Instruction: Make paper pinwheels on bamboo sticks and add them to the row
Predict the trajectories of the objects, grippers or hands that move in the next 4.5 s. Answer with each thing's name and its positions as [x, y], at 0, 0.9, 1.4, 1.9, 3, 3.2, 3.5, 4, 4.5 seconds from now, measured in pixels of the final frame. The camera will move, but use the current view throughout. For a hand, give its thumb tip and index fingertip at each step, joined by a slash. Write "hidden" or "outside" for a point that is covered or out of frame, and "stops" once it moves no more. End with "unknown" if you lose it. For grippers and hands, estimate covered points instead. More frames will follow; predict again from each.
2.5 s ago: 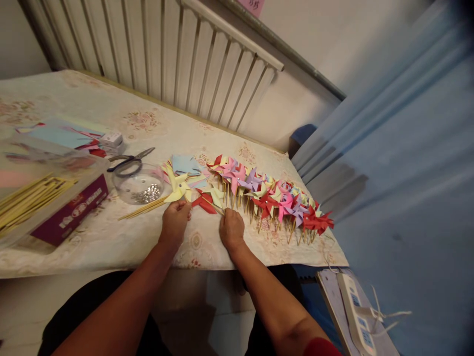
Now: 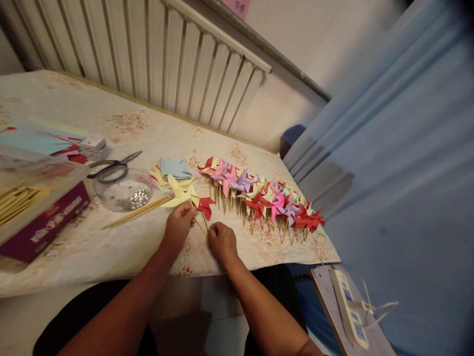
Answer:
yellow paper pinwheel: [181, 194] [206, 200] [208, 198] [222, 197] [226, 194] stops
left hand: [198, 209]/[195, 214] [216, 217]/[212, 222] [216, 215]/[213, 219] [222, 212]/[221, 214] [223, 208]/[224, 209] [223, 208]/[224, 209] [223, 209]/[224, 209] [223, 212]/[224, 212] [210, 230]/[212, 234]
right hand: [214, 231]/[210, 232] [214, 223]/[213, 228] [227, 235]/[223, 237] [234, 245]/[233, 247] stops

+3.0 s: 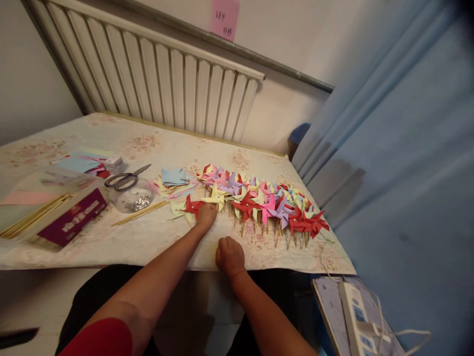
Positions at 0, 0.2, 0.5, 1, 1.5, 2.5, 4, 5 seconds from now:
left hand: [215, 211]/[216, 212] [215, 211]/[216, 212] [216, 211]/[216, 212] [214, 214]/[215, 215] [197, 230]/[198, 234] [184, 228]/[184, 228] [189, 228]/[192, 227] [184, 232]/[184, 233]

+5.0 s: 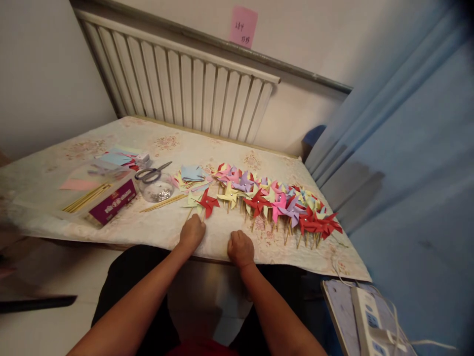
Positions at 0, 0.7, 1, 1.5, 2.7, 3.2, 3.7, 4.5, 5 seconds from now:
red paper pinwheel: [208, 203] [212, 196] [225, 191] [232, 188] stops
pale green paper pinwheel: [193, 202] [193, 202] [193, 202] [193, 202] [193, 202] [193, 202] [193, 202] [194, 199] [198, 187]
left hand: [200, 222]/[200, 223] [206, 220]/[206, 222] [219, 214]/[218, 214] [227, 210]/[227, 210] [227, 212]/[228, 212] [222, 217]/[223, 218] [189, 219]/[189, 220] [187, 218]/[183, 222] [197, 214]/[194, 218]

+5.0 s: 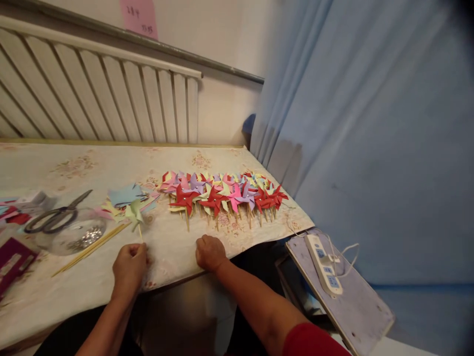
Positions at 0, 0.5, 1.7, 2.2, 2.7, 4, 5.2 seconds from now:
pale green paper pinwheel: [136, 213] [152, 196] [137, 195] [140, 194] [150, 196] [149, 197] [146, 198]
left hand: [145, 244]/[144, 250] [165, 223]/[162, 222] [149, 221]/[147, 222] [153, 222]/[151, 223] [160, 224]/[158, 226] [158, 224]/[157, 227] [157, 225]/[155, 229]

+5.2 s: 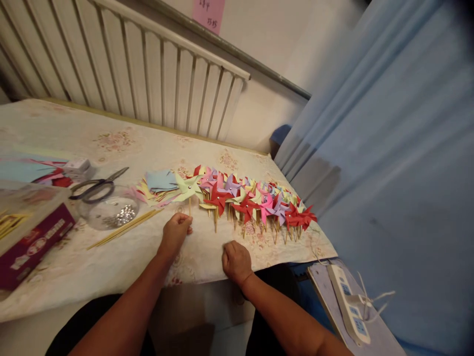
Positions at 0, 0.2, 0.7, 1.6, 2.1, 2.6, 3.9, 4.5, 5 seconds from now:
pale green paper pinwheel: [187, 188] [191, 187] [191, 189] [203, 197] [219, 213] [226, 217] [221, 226] [218, 228] [221, 230]
left hand: [194, 217]/[190, 221] [194, 218]/[191, 222] [194, 219]/[191, 222] [205, 227]/[201, 231] [218, 243]/[215, 247] [223, 245]/[221, 250] [203, 238]/[199, 242] stops

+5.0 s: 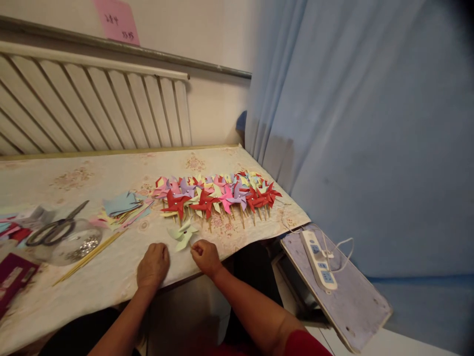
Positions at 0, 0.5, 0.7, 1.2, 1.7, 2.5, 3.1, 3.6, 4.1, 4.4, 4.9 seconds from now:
pale green paper pinwheel: [183, 234] [203, 233] [206, 232] [204, 230] [201, 219] [181, 223] [182, 224] stops
left hand: [167, 247]/[166, 251] [166, 248]/[165, 252] [166, 248]/[165, 251] [166, 248]/[166, 251] [197, 250]/[198, 253] [177, 247]/[177, 253] stops
right hand: [194, 251]/[192, 251] [207, 252]/[205, 255] [209, 252]/[207, 254] [208, 249]/[206, 251] [204, 243]/[202, 244] [230, 228]/[227, 230] [233, 221]/[231, 222] [232, 219]/[230, 221] [232, 219]/[229, 221] [238, 219]/[236, 219] [243, 219]/[240, 220]

